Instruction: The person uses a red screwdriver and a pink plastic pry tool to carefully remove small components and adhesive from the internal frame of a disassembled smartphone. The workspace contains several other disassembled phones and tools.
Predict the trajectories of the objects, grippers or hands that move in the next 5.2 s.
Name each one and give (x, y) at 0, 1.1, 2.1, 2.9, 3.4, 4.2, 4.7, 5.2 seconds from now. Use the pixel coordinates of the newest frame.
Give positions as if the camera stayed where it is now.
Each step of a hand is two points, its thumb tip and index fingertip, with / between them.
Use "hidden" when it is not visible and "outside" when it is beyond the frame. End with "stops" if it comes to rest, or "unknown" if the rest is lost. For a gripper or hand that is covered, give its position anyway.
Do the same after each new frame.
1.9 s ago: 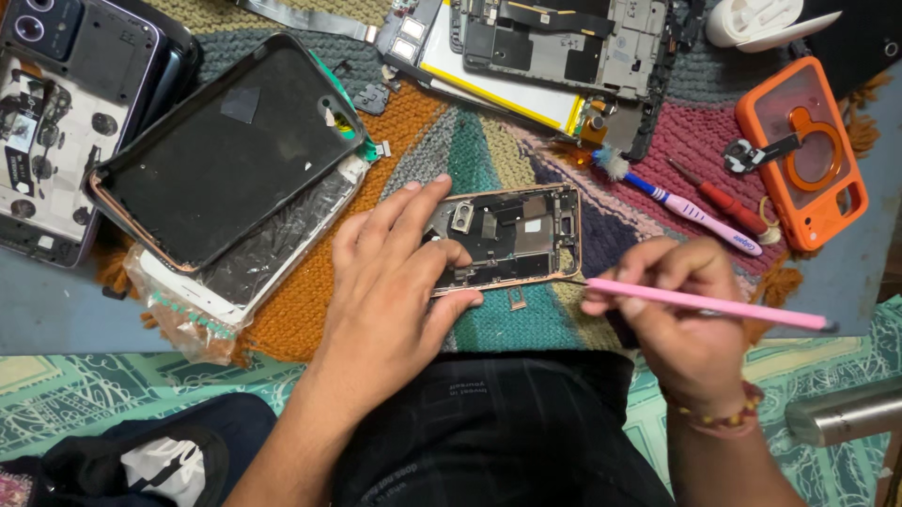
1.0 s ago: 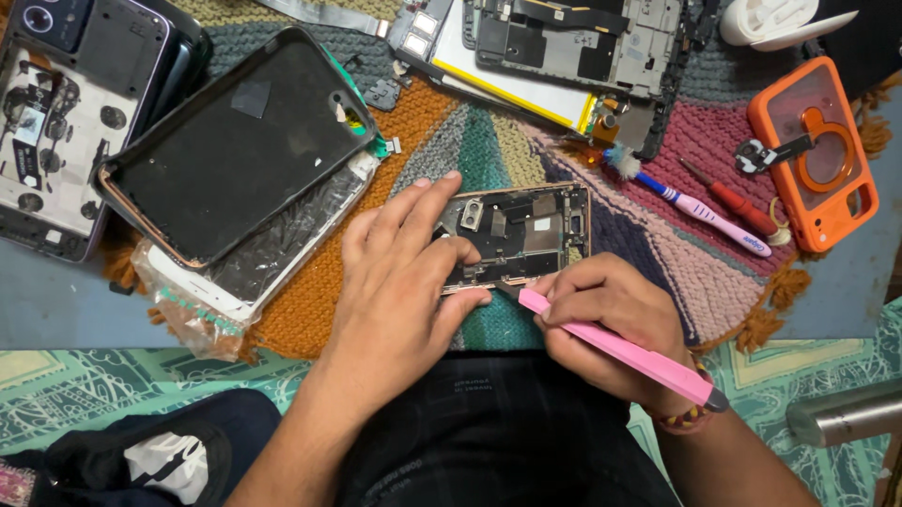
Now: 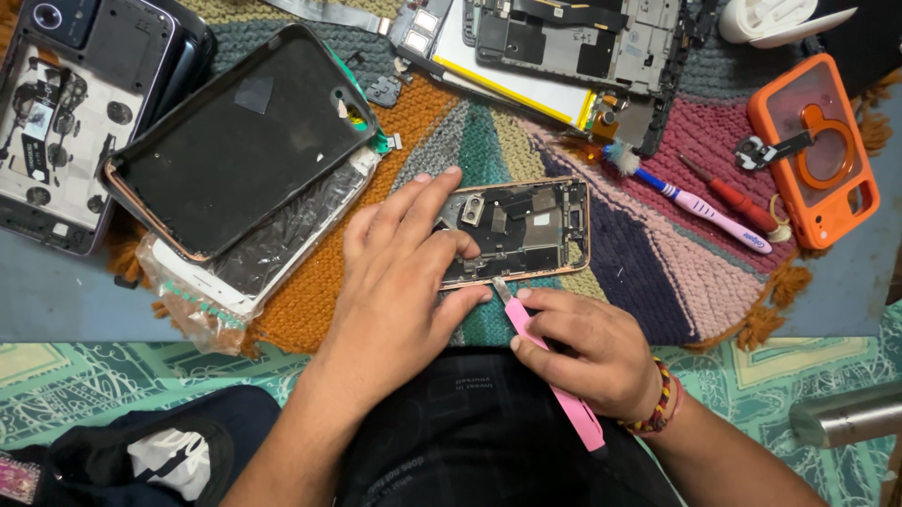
pink utility knife: (552, 373) (722, 118) (695, 110) stops
red screwdriver: (737, 199) hidden (831, 226) (546, 292) (527, 292) (502, 306) (528, 293) (505, 292)
right hand: (519, 350)/(520, 346) (740, 177)/(790, 125) (846, 255)/(833, 225) (567, 305)/(578, 270) (533, 300)/(558, 267) (549, 374)/(519, 339) (544, 341)/(538, 288) (519, 356)/(509, 296)

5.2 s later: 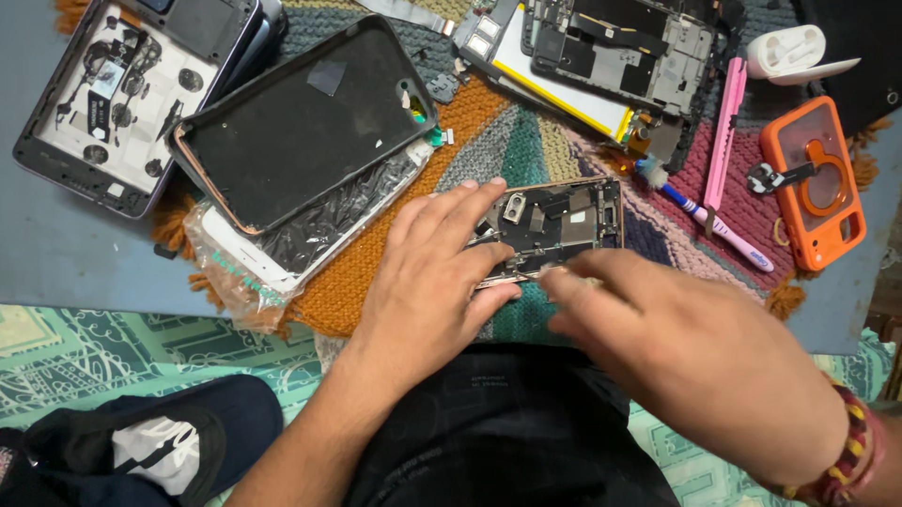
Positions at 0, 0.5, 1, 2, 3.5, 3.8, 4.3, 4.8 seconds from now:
red screwdriver: (564, 282) (565, 285) (581, 282) (583, 291) stops
left hand: (516, 298)/(505, 254) (517, 298)/(507, 254) (513, 298)/(505, 254) (511, 298)/(511, 236) (517, 298)/(509, 249) unknown
right hand: (569, 345)/(560, 288) (607, 334)/(549, 279) (581, 317)/(621, 291) (599, 339)/(559, 305) (588, 316)/(594, 287) (582, 314)/(585, 285) (589, 316)/(592, 287) (586, 338)/(567, 303)

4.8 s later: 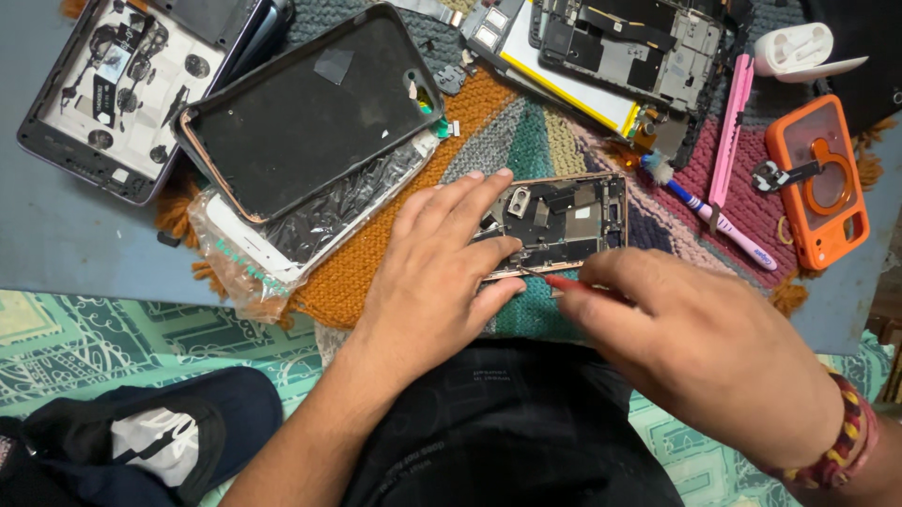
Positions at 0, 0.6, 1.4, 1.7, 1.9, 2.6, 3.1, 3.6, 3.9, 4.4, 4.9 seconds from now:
red screwdriver: (585, 289) (602, 289) (616, 188) (743, 236) (751, 263) (716, 257) (739, 266) (742, 266) (736, 265) (667, 238) (660, 230)
rose-gold phone frame with exposed internals: (544, 225) (544, 225) (535, 218) (545, 215) (555, 218) (570, 226) (577, 225) (580, 216) (550, 253) (542, 256) (536, 256)
left hand: (519, 293)/(512, 248) (519, 296)/(512, 244) (503, 364)/(511, 325) (544, 364)/(562, 343) (495, 308)/(533, 268) (570, 317)/(584, 293) (515, 228)/(599, 155) (532, 249)/(602, 148) (517, 305)/(556, 198) (541, 309)/(551, 218) (542, 316)/(546, 217)
right hand: (590, 334)/(571, 298) (607, 321)/(601, 280) (634, 203)/(649, 180) (777, 259)/(767, 231) (783, 268)/(776, 256) (716, 263)/(724, 247) (739, 270)/(747, 253) (741, 269)/(749, 256) (733, 270)/(744, 254) (663, 243)/(684, 213) (659, 237)/(676, 209)

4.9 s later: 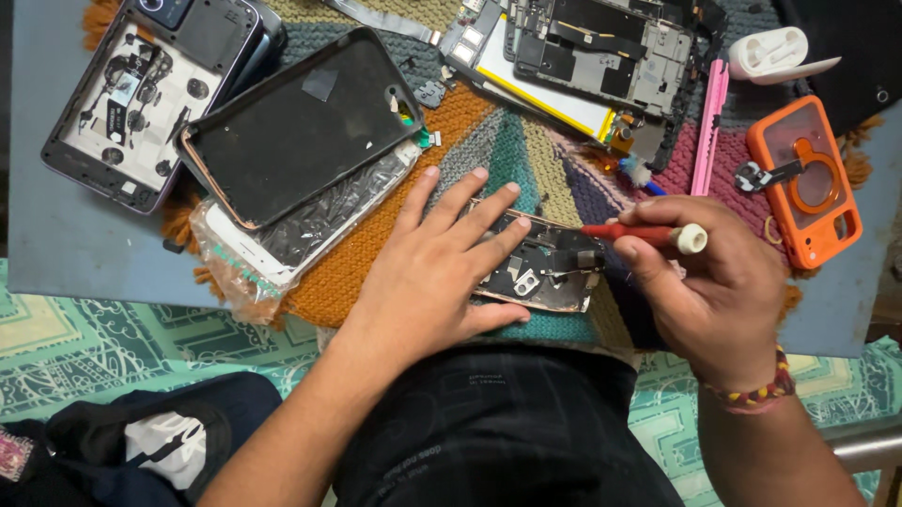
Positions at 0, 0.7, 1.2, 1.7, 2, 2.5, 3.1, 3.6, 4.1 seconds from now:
red screwdriver: (631, 232) (629, 222) (623, 230) (601, 233) stops
right hand: (630, 239)/(645, 211) (609, 232)/(643, 200) (609, 250)/(624, 226) (612, 257)/(594, 246) (589, 256)/(601, 206) (608, 258)/(595, 228) (622, 253)/(654, 237) (623, 248)/(640, 226) (592, 259)/(593, 210)

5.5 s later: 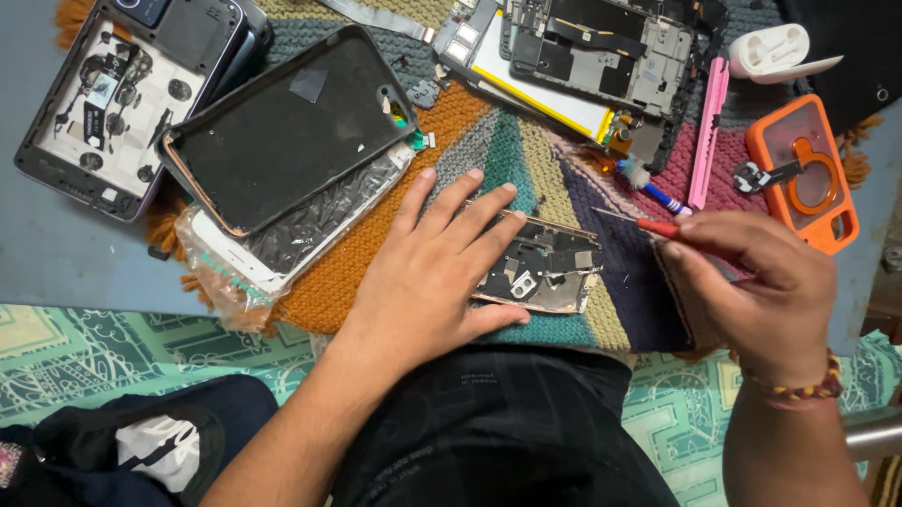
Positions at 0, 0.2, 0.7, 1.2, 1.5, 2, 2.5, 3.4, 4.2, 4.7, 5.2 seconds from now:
pink utility knife: (708, 135) (708, 135) (708, 135) (718, 115) (829, 249) (635, 335) (628, 336) (617, 341) (628, 318) (607, 325) (635, 317)
right hand: (676, 249)/(690, 238) (672, 249)/(687, 241) (680, 250)/(699, 234) (713, 162)/(753, 124) (733, 205)/(762, 198) (572, 301)/(584, 288) (567, 307)/(573, 293) (570, 314)/(577, 304) (565, 282)/(580, 282) (568, 299)/(568, 286) (574, 288)/(581, 280)

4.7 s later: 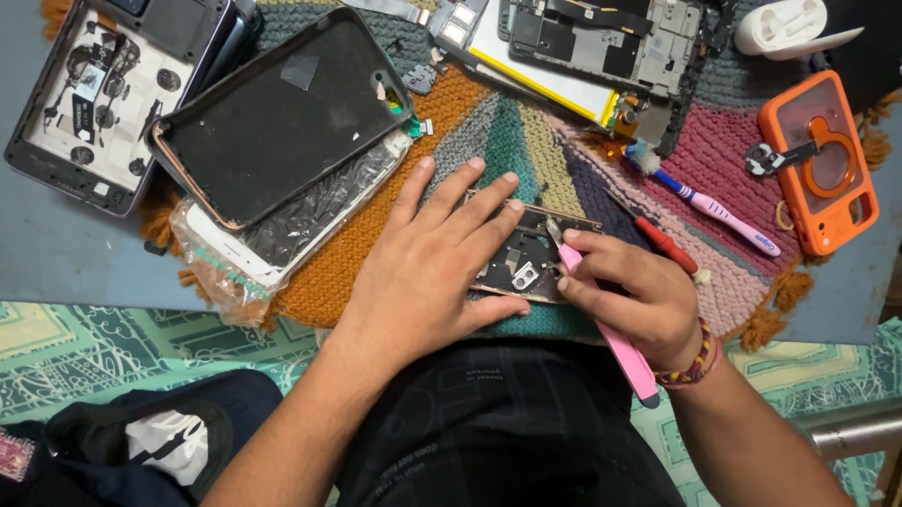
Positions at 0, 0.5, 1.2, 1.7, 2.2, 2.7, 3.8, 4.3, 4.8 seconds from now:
pink utility knife: (606, 321) (635, 313) (656, 300) (696, 277) (695, 258) (824, 184) (740, 138) stops
red screwdriver: (661, 242) (661, 242) (661, 242) (661, 242) (661, 242) (661, 242) (716, 237) (673, 232) (631, 234)
right hand: (568, 294)/(568, 280) (574, 283)/(581, 274) (585, 266)/(607, 267) (615, 248)/(645, 237) (637, 231)/(654, 220) (876, 155)/(811, 181) (707, 243)/(715, 210) (657, 227)/(671, 204) (623, 229)/(640, 212)

